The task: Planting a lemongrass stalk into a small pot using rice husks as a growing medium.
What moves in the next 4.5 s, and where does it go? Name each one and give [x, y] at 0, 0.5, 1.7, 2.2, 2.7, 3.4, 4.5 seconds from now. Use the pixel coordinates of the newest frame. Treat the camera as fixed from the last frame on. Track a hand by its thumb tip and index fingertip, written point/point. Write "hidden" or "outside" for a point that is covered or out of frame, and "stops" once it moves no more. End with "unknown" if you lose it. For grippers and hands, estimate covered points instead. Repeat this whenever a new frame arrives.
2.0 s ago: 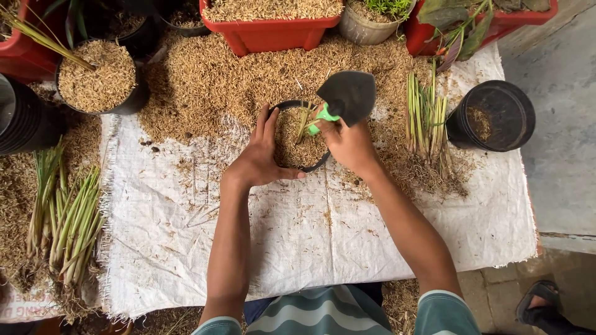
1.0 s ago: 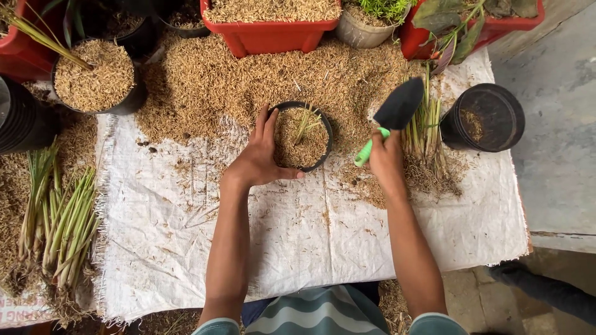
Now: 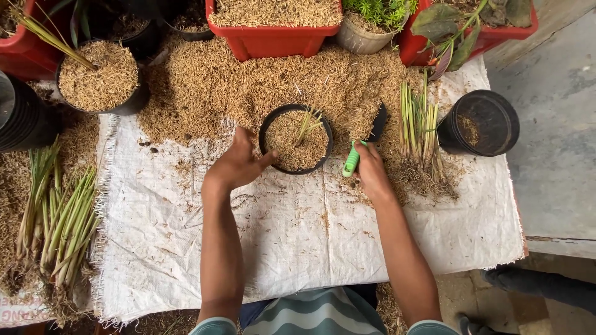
black trowel with green handle: [366, 138] [364, 135] [341, 101] [329, 101] [312, 95] [335, 99] [353, 133]
left hand: [276, 152]/[254, 137] [260, 128]/[261, 125] [303, 180]/[273, 112] stops
right hand: [358, 142]/[351, 144] [359, 140]/[352, 144] [318, 121]/[319, 113] [313, 108]/[311, 101] [294, 105]/[296, 98] [314, 103]/[314, 99] [330, 136]/[329, 133]

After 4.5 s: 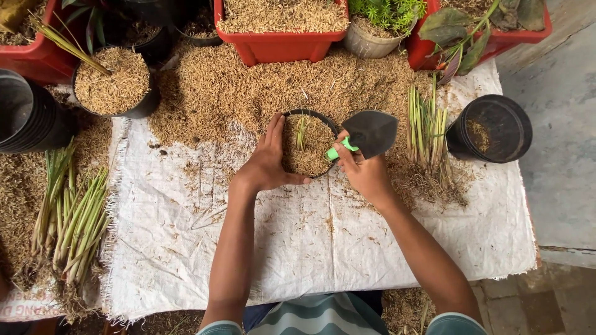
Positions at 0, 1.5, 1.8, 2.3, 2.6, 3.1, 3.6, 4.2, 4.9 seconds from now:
black trowel with green handle: [360, 139] [349, 164] [352, 164] [351, 147] [359, 136] [344, 145] [334, 165] [346, 165] [351, 152]
right hand: [337, 141]/[336, 138] [326, 165]/[325, 159] [330, 159]/[330, 151] [328, 149]/[328, 142] [337, 136]/[338, 130] [316, 150]/[316, 145] [313, 166]/[311, 156] [324, 163]/[325, 154] [332, 155]/[333, 147]

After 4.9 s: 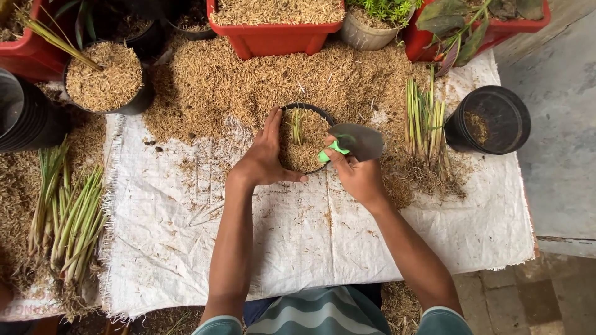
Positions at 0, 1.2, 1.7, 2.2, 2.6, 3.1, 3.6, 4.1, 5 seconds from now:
black trowel with green handle: [348, 145] [321, 165] [347, 159] [349, 156] [347, 144] [342, 158] [315, 152] [309, 166] [388, 147]
left hand: [302, 181]/[279, 113] [303, 180]/[279, 112] [304, 180]/[280, 111] [304, 182]/[281, 112] [305, 181]/[281, 112] [311, 167]/[279, 110] [254, 110]/[272, 100] [259, 112]/[273, 100] [268, 136]/[257, 123]
right hand: [329, 149]/[329, 141] [300, 163]/[299, 150] [324, 162]/[323, 150] [329, 156]/[330, 143] [329, 147]/[330, 135] [317, 158]/[319, 144] [301, 156]/[297, 145] [294, 166]/[286, 150] [375, 160]/[393, 160]

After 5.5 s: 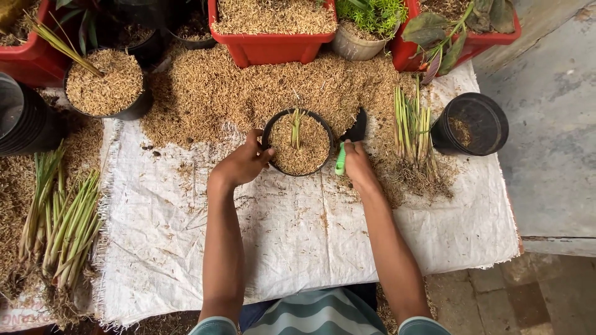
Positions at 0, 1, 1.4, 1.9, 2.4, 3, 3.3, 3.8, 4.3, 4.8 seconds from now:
black trowel with green handle: [350, 138] [348, 142] [366, 108] [351, 97] [356, 130] [357, 116] [346, 101] [331, 94] [334, 89] [350, 116]
left hand: [272, 150]/[265, 137] [296, 162]/[265, 121] [307, 178]/[280, 115] stops
right hand: [348, 142]/[343, 143] [350, 154]/[342, 151] [361, 125]/[353, 121] [331, 109]/[327, 105] [334, 129]/[332, 132] [338, 114]/[333, 115] [329, 106]/[326, 106] [318, 100]/[316, 97] [319, 95]/[316, 92] [333, 124]/[331, 119]

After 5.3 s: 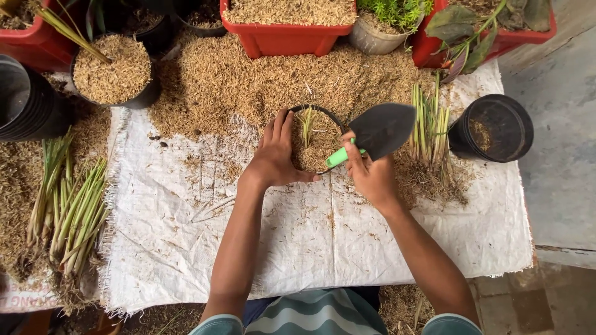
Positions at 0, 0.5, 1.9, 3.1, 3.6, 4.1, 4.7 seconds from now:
black trowel with green handle: [371, 137] [350, 152] [365, 159] [384, 138] [370, 127] [374, 131] [358, 142]
left hand: [318, 182]/[288, 116] [317, 182]/[289, 115] [320, 184]/[290, 116] [319, 184]/[290, 116] [318, 184]/[290, 116] [279, 145]/[269, 125] [299, 139]/[276, 105]
right hand: [348, 141]/[344, 135] [331, 152]/[328, 143] [342, 160]/[339, 148] [381, 147]/[393, 148] [366, 128]/[359, 134] [374, 138]/[364, 133] [357, 154]/[352, 155]

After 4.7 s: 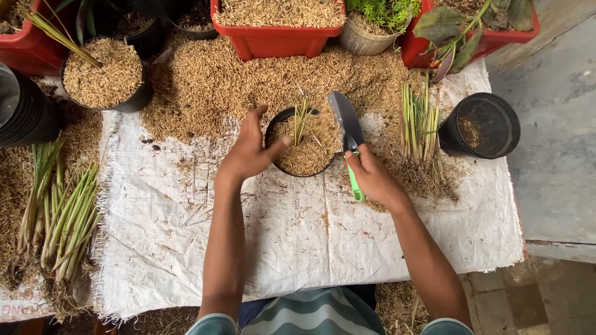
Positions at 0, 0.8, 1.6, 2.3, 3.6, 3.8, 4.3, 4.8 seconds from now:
black trowel with green handle: [349, 141] [347, 95] [364, 112] [351, 143] [338, 149] [345, 157] [353, 145] [367, 127]
left hand: [291, 140]/[267, 107] [309, 181]/[279, 114] [312, 181]/[279, 115] [313, 180]/[281, 112] [309, 181]/[281, 116] stops
right hand: [349, 153]/[344, 155] [327, 105]/[328, 95] [339, 120]/[337, 112] [328, 151]/[328, 142] [318, 155]/[313, 145] [325, 159]/[322, 148] [331, 150]/[327, 142] [340, 133]/[337, 129]

